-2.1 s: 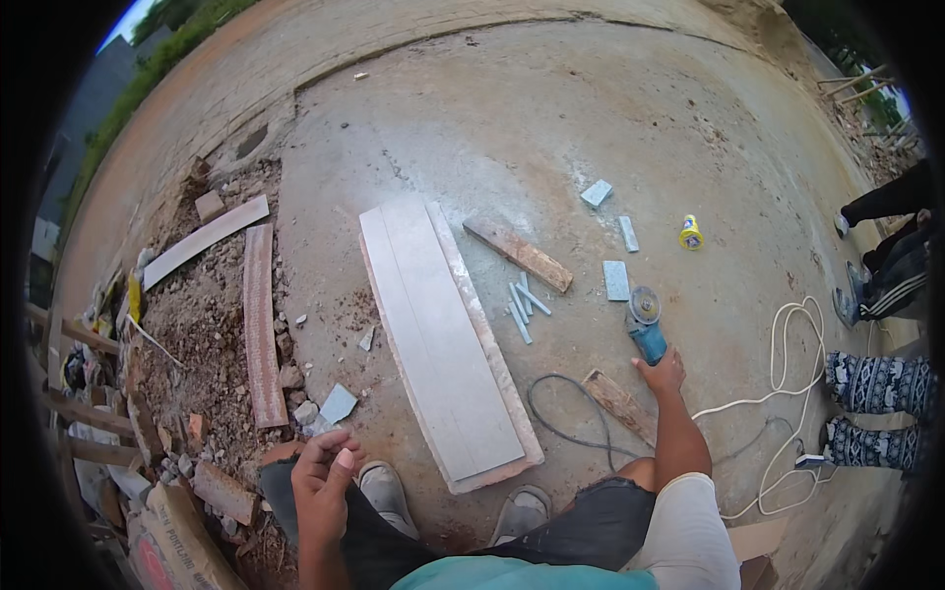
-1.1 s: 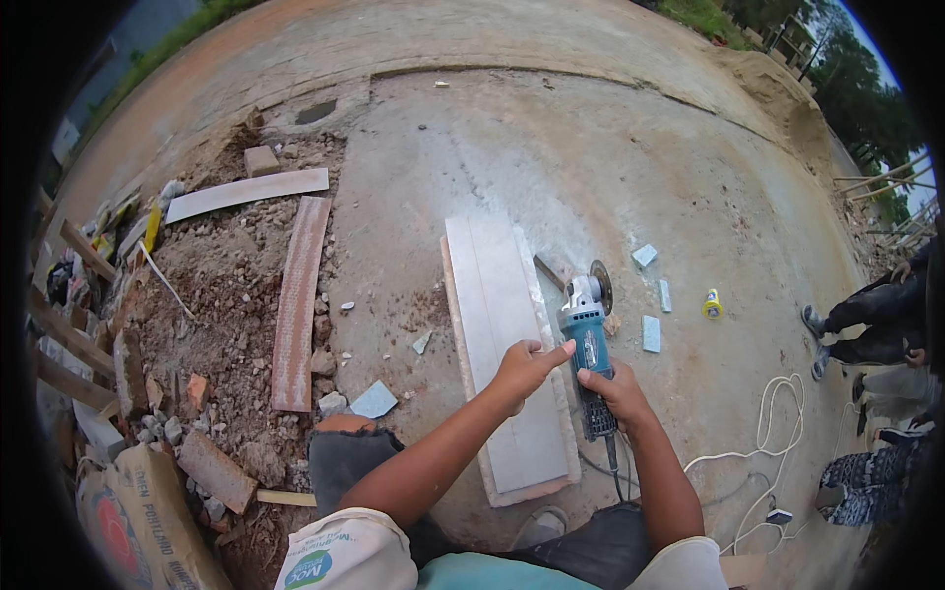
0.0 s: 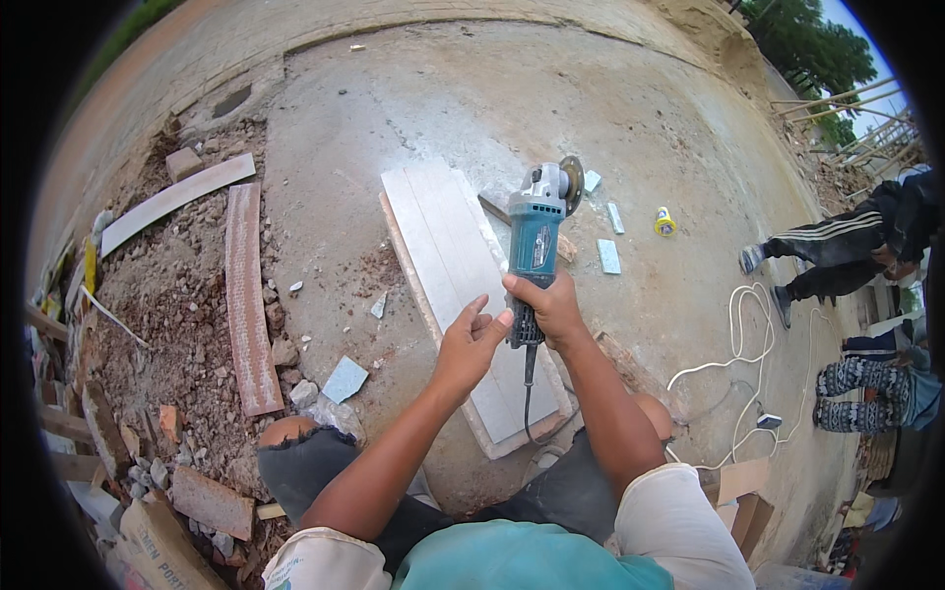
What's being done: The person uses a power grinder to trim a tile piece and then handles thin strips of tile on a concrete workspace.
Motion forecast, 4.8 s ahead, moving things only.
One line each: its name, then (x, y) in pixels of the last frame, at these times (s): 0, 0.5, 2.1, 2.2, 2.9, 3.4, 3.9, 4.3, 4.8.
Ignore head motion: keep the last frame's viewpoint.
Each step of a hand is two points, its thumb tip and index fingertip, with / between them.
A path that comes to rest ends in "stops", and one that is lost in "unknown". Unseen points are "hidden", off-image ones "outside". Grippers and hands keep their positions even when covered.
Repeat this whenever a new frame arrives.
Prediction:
teal angle grinder: (536, 243) (479, 282) (552, 243) (551, 241) (523, 242) (428, 199) (386, 186) stops
left hand: (501, 315)/(482, 303) (498, 290)/(484, 286) (538, 329)/(520, 331) (539, 329)/(522, 333) (447, 318)/(420, 321) (452, 329)/(433, 329) stops
right hand: (507, 281)/(516, 273) (477, 348)/(485, 298) (526, 273)/(537, 269) (525, 272)/(536, 268) (505, 276)/(514, 272) (414, 233)/(430, 229) (372, 218)/(394, 216) stops

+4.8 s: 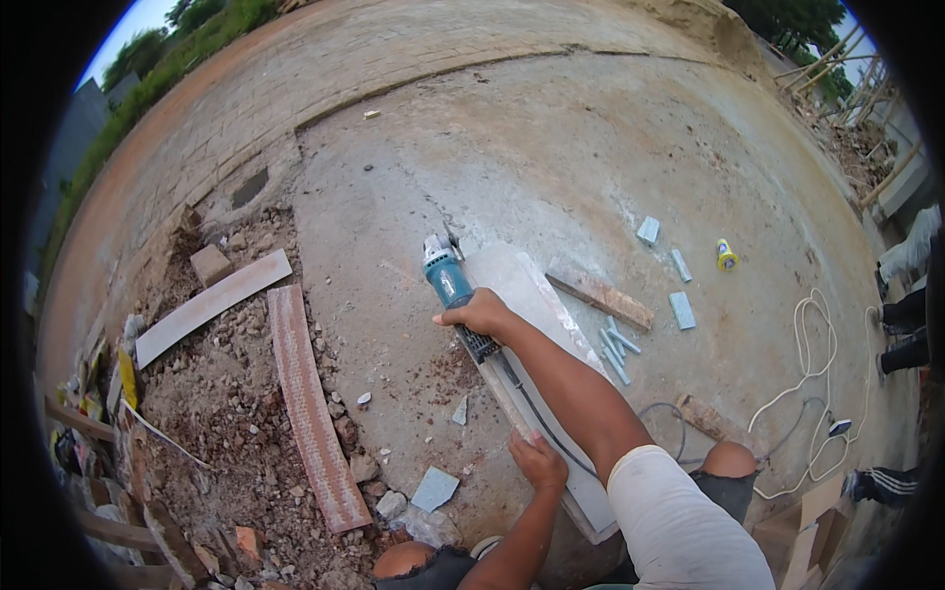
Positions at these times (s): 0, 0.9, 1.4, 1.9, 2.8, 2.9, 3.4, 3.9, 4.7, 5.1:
teal angle grinder: (450, 285) (451, 284) (451, 286) (452, 288) (460, 298) (460, 301) (464, 306) (468, 313) (470, 322) (473, 324)
right hand: (440, 322)/(466, 316) (439, 321)/(465, 316) (440, 322)/(465, 318) (442, 327)/(468, 320) (450, 339)/(475, 330) (451, 341)/(475, 332) (455, 348)/(480, 336) (457, 356)/(481, 344) (464, 365)/(486, 352) (466, 368)/(490, 354)

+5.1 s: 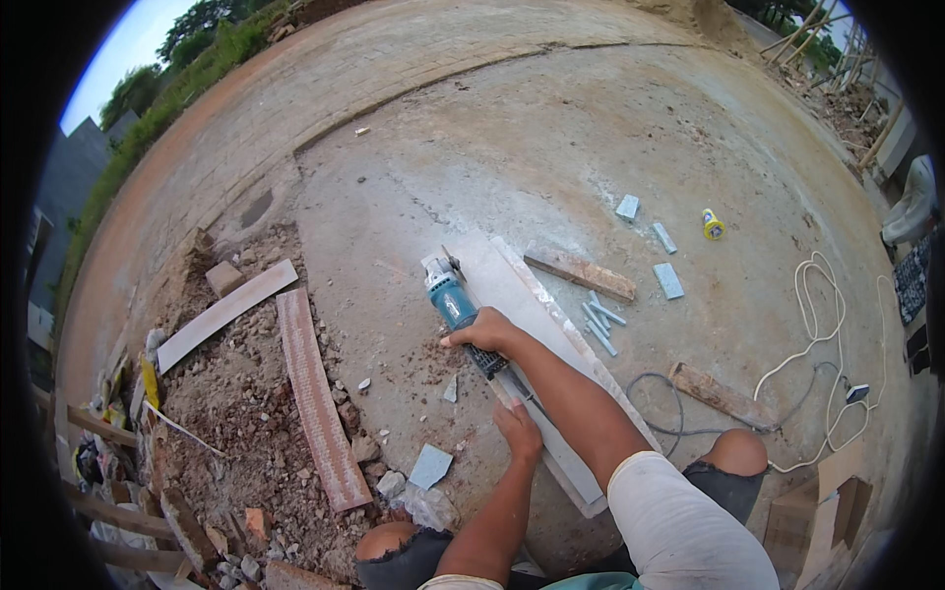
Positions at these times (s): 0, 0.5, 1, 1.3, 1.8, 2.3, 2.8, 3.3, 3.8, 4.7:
teal angle grinder: (453, 305) (457, 310) (459, 312) (460, 314) (466, 322) (469, 328) (472, 333) (479, 341) (481, 346) (489, 357)
left hand: (517, 402)/(500, 398) (513, 400)/(500, 394) (520, 405)/(509, 401) (536, 424)/(518, 416) (535, 424)/(525, 415) (534, 424)/(526, 414) (533, 424)/(524, 413) (535, 423)/(524, 413) (550, 443)/(532, 424) (551, 441)/(531, 427)
right hand: (448, 345)/(474, 333) (451, 351)/(475, 339) (455, 354)/(479, 342) (456, 356)/(481, 344) (461, 366)/(485, 352) (465, 372)/(488, 357) (468, 378)/(491, 363) (475, 385)/(498, 367) (477, 389)/(501, 372) (486, 404)/(508, 386)

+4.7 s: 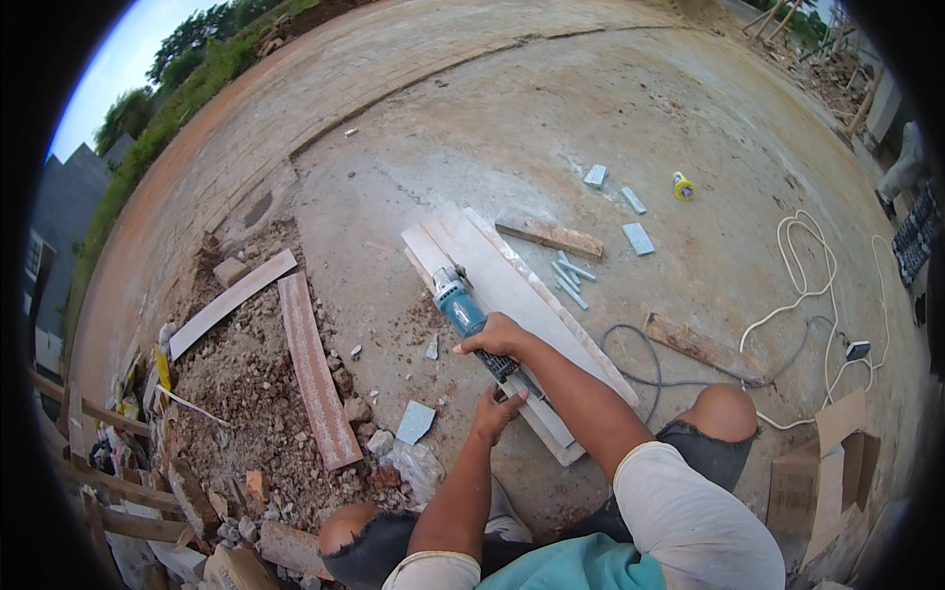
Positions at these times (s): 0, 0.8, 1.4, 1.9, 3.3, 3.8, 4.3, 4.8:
teal angle grinder: (462, 311) (469, 320) (473, 326) (478, 332) (637, 270) (612, 283) (598, 298) (532, 315)
left hand: (526, 391)/(510, 381) (531, 399)/(514, 381) (530, 399)/(516, 384) (529, 402)/(514, 384) (588, 376)/(565, 361) (548, 414)/(523, 419) (539, 416)/(517, 417) (544, 417)/(533, 415)
right hand: (460, 352)/(484, 340) (467, 360)/(491, 348) (473, 367)/(497, 354) (478, 374)/(503, 357) (624, 301)/(636, 301) (605, 320)/(611, 317) (591, 339)/(594, 331) (525, 360)/(537, 345)

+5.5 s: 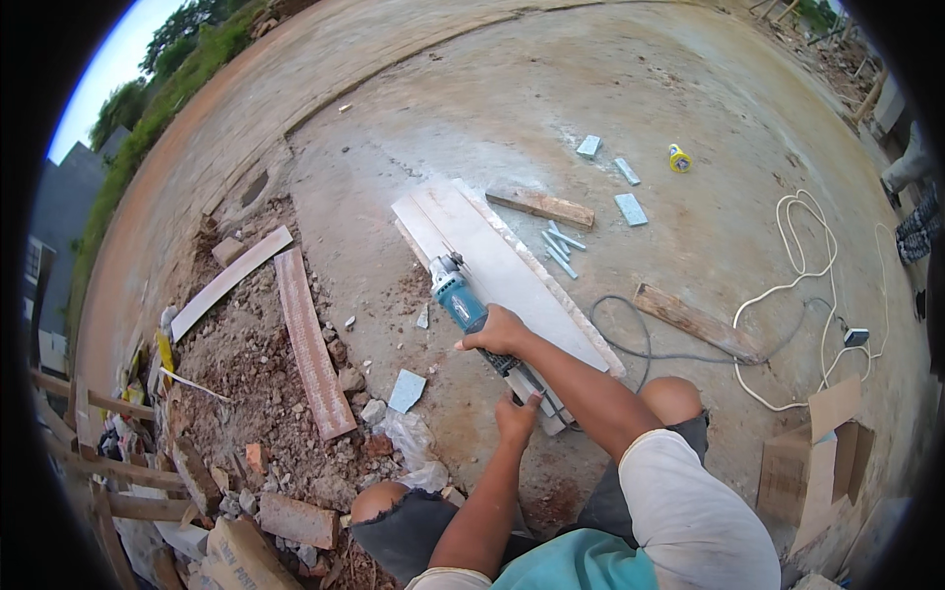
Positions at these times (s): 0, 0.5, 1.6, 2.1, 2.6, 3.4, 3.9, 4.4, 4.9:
teal angle grinder: (462, 304) (467, 301) (466, 301) (466, 300) (468, 303) (474, 312) (478, 317) (484, 321) (484, 324)
right hand: (462, 347)/(490, 318) (465, 342)/(492, 318) (465, 342)/(493, 320) (466, 342)/(490, 324) (468, 344)/(492, 327) (473, 354)/(496, 335) (478, 361)/(503, 340) (482, 365)/(505, 346) (484, 369)/(507, 352)

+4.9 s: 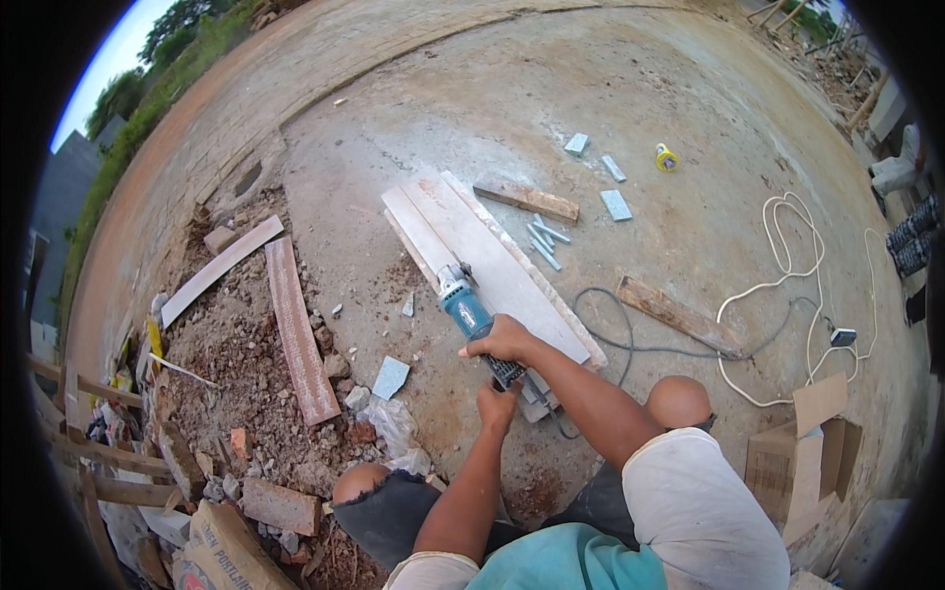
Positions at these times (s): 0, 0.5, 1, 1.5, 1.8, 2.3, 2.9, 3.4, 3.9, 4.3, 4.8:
teal angle grinder: (467, 311) (472, 318) (474, 321) (478, 327) (480, 330) (484, 334) (487, 341) (492, 346) (494, 350) (497, 353) (499, 356)
right hand: (466, 355)/(489, 340) (470, 361)/(494, 347) (473, 367)/(500, 352) (479, 372)/(502, 361) (481, 376)/(505, 362) (487, 381)/(509, 370) (490, 388)/(511, 380) (495, 395)/(518, 377) (498, 397)/(521, 384) stops

